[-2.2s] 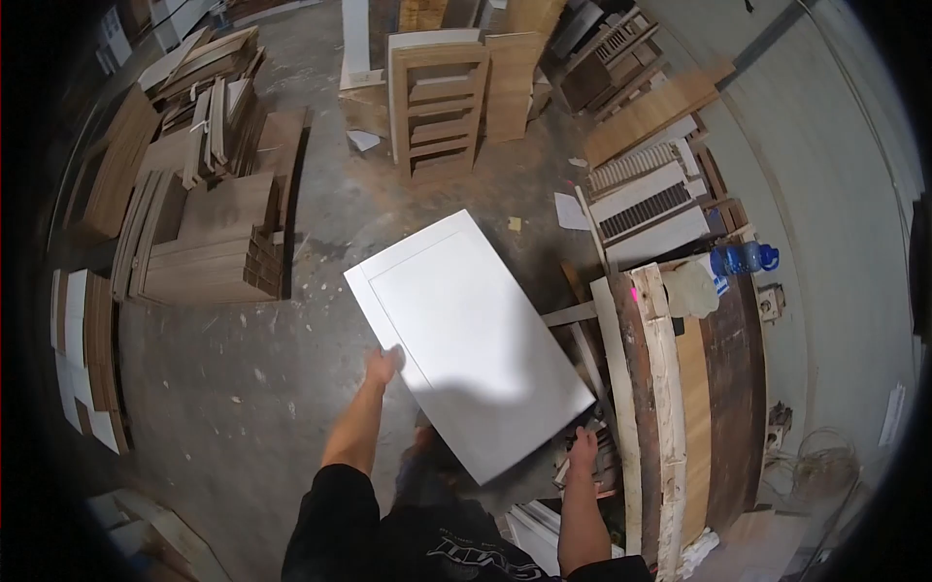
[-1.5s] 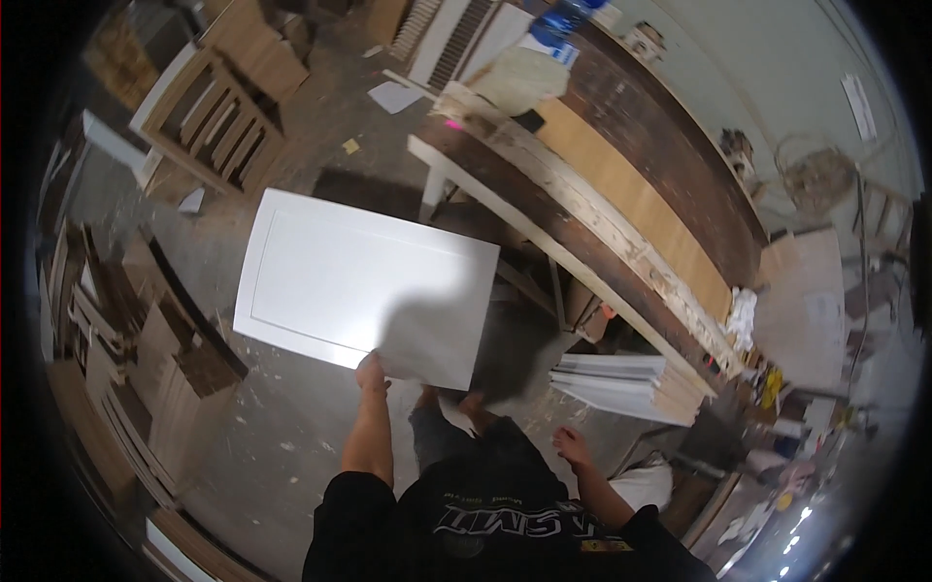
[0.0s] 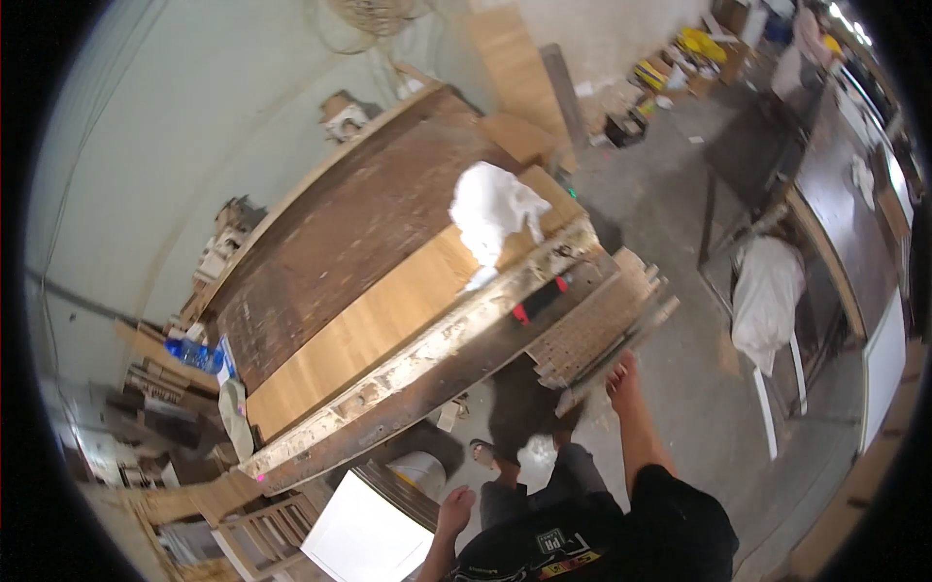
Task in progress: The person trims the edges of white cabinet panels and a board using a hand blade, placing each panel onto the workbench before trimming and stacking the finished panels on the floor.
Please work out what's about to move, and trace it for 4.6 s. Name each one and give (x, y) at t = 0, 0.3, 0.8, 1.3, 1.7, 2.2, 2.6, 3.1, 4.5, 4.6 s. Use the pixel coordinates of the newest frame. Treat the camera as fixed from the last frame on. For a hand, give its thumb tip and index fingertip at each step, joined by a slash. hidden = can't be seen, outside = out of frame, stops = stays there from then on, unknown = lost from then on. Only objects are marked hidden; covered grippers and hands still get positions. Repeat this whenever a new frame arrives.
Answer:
white cabinet door panel: (617, 356) (582, 380) (342, 328) (301, 344) (324, 309) (321, 256) (327, 264) (315, 260) stops
left hand: (471, 493)/(465, 487) (520, 458)/(512, 432) (268, 448)/(279, 436) (230, 437)/(234, 422) (270, 410)/(276, 406) (278, 343)/(270, 339) (282, 354)/(266, 346) (265, 322)/(256, 317) stops
right hand: (631, 350)/(622, 363) (644, 373)/(605, 380) (548, 402)/(553, 390) (469, 300)/(479, 306) (434, 248)/(436, 237) (402, 213)/(410, 193) (411, 218)/(418, 198) (390, 199)/(395, 183) stops

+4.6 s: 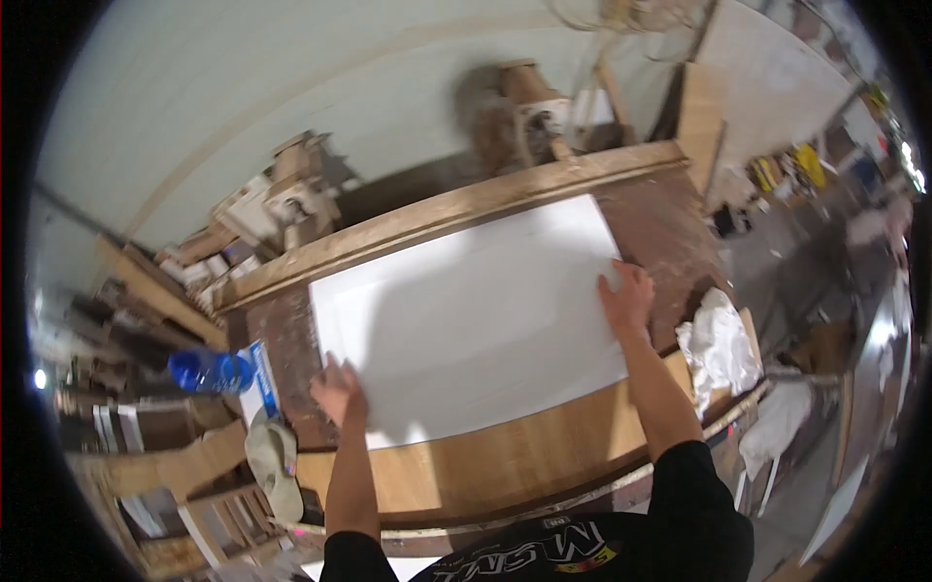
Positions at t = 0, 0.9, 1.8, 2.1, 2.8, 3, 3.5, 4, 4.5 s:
white cabinet door panel: (469, 323) (471, 328) (448, 327) (447, 465) (496, 552) (505, 536) (510, 533) (506, 551) outside
left hand: (348, 365)/(330, 354) (355, 361)/(338, 349) (285, 371)/(303, 366) (275, 477)/(298, 464) (405, 576)/(391, 553) (399, 562)/(401, 551) (470, 565)/(486, 552) (476, 578)/(494, 559) outside
right hand: (606, 279)/(619, 262) (616, 278)/(630, 261) (679, 255)/(666, 249) (761, 351)/(740, 328) (708, 452)/(694, 439) (699, 456)/(685, 448) (672, 488)/(662, 487) (669, 448)/(666, 431) (467, 536)/(468, 519)

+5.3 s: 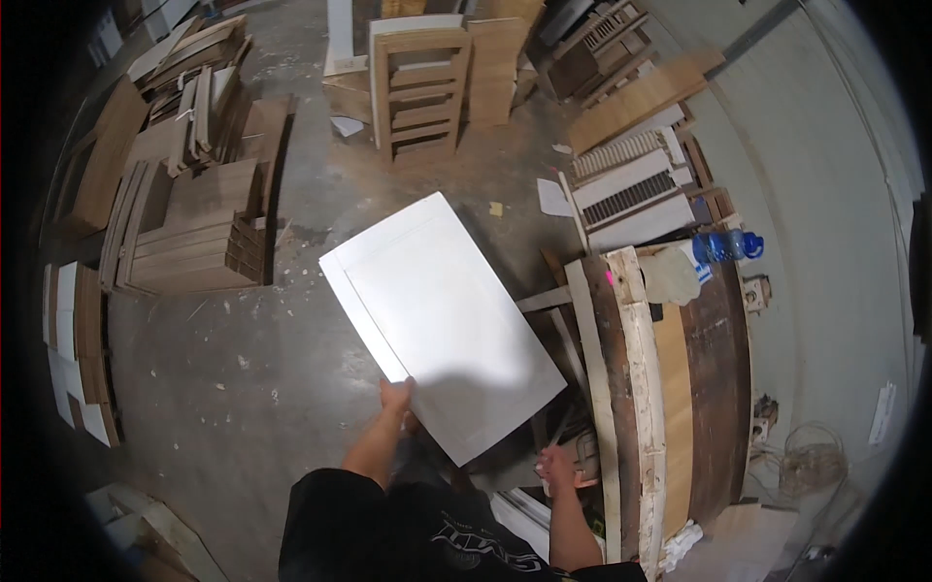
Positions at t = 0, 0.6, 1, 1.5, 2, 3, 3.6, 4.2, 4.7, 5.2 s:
white cabinet door panel: hidden hidden hidden hidden (554, 563) (707, 545) (710, 462) (702, 432) (715, 414) (710, 416)
left hand: (415, 375)/(393, 371) (403, 366)/(389, 374) (438, 445)/(425, 445) (544, 580)/(545, 579) (583, 572)/(587, 569) (718, 547)/(714, 547) (713, 361)/(710, 354) (680, 339)/(673, 342) (685, 356)/(695, 337) (697, 346)/(705, 329)
right hand: (549, 447)/(545, 443) (520, 520)/(517, 516) (510, 530)/(508, 525) (532, 558)/(524, 556) (558, 574)/(550, 564) outside (653, 562)/(652, 559) (696, 498)/(695, 497) (703, 477)/(709, 478) (708, 473)/(714, 477)

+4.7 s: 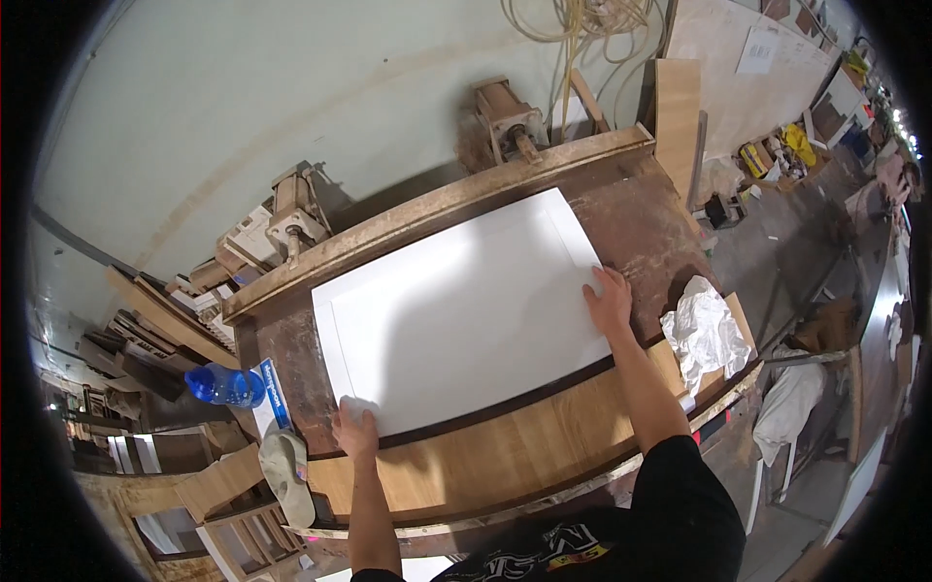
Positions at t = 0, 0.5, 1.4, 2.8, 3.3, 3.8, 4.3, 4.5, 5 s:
white cabinet door panel: (463, 314) (465, 329) (466, 326) (461, 326) (460, 331) (455, 335) (458, 332) (464, 330) (422, 368)
left hand: (372, 412)/(347, 395) (359, 383)/(337, 369) (352, 382)/(334, 371) (353, 382)/(335, 372) (353, 382)/(337, 372) (354, 380)/(338, 372) (339, 370)/(326, 369) (341, 353)/(340, 359) (274, 445)/(299, 438)
right hand: (589, 288)/(596, 266) (583, 277)/(595, 254) (581, 277)/(592, 258) (582, 275)/(595, 257) (586, 275)/(597, 257) (586, 273)/(597, 254) (590, 262)/(606, 247) (607, 249)/(611, 245) (705, 293)/(689, 276)

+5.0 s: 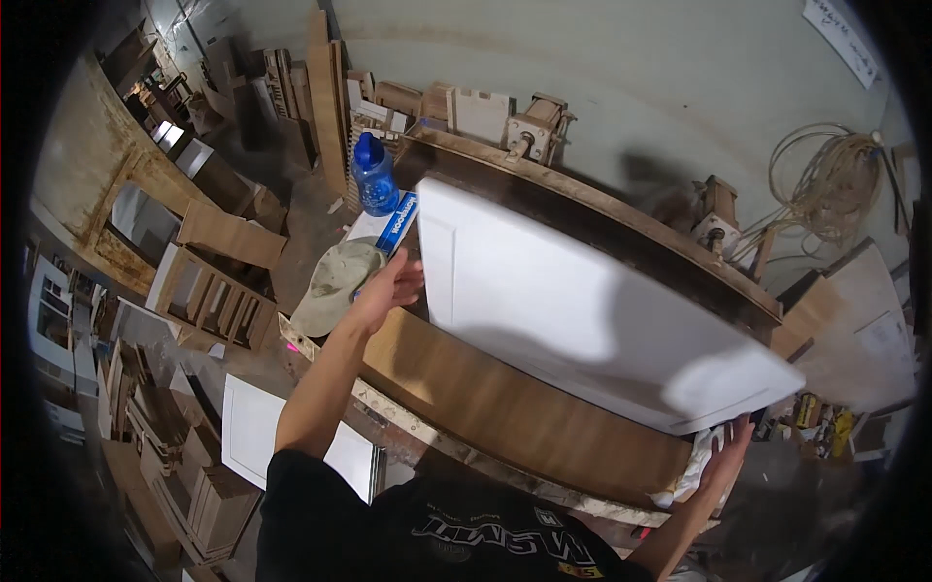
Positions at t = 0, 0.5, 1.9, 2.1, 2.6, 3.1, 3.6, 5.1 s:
white cabinet door panel: (590, 308) (483, 483) (479, 488) (488, 499) (494, 493) (507, 492) (507, 500) (555, 519)
left hand: (402, 250)/(422, 267) (371, 408)/(383, 409) (346, 458)/(366, 451) (372, 469)/(389, 466) (378, 470)/(394, 465) (373, 466)/(392, 455) (339, 509)/(349, 491) (322, 491)/(331, 465)
right hand: (752, 424)/(745, 411) (677, 514)/(659, 506) (603, 554)/(603, 550) (630, 535)/(641, 527) (688, 477)/(703, 473) (709, 468)/(702, 458) (726, 471)/(711, 456) (745, 516)/(754, 489)

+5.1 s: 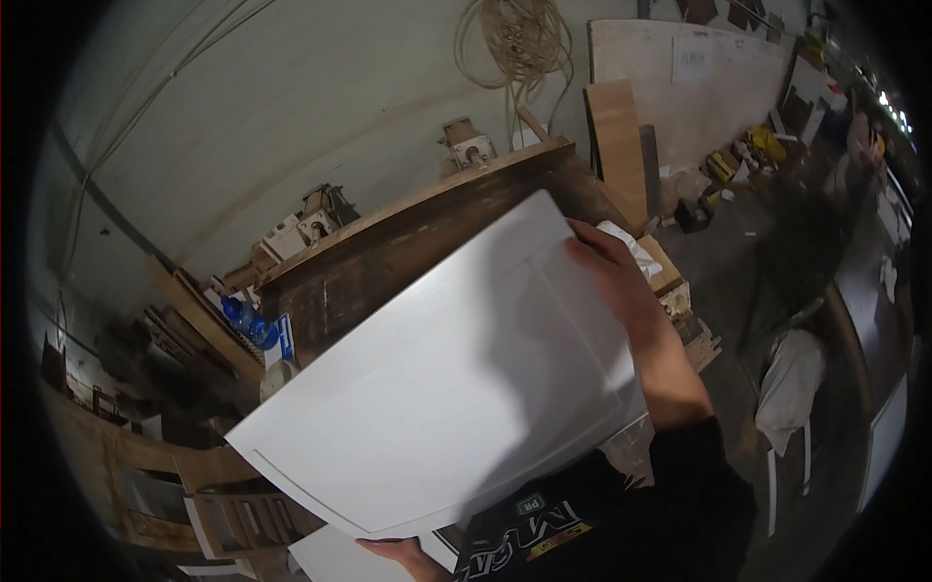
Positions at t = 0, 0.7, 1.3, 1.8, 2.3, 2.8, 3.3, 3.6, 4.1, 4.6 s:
white cabinet door panel: (444, 386) (418, 431) (390, 518) (350, 567) (345, 579) (347, 571) (362, 553) (392, 537) stops
white cabinet door panel: hidden hidden hidden hidden hidden hidden hidden hidden (660, 399) (699, 385)
left hand: (358, 531)/(354, 510) (416, 547)/(419, 519) (439, 562)/(449, 549) outside outside (441, 569)/(440, 581) (455, 562)/(462, 563) (520, 559)/(512, 556) (484, 508)/(485, 512) (588, 459)/(576, 438)
right hand: (573, 241)/(563, 224) (501, 254)/(491, 218) (370, 382)/(360, 360) (360, 472)/(354, 452) (380, 501)/(382, 484) (574, 457)/(579, 450) (593, 470)/(592, 465) (626, 441)/(628, 442) (675, 388)/(665, 394) (724, 390)/(705, 391)

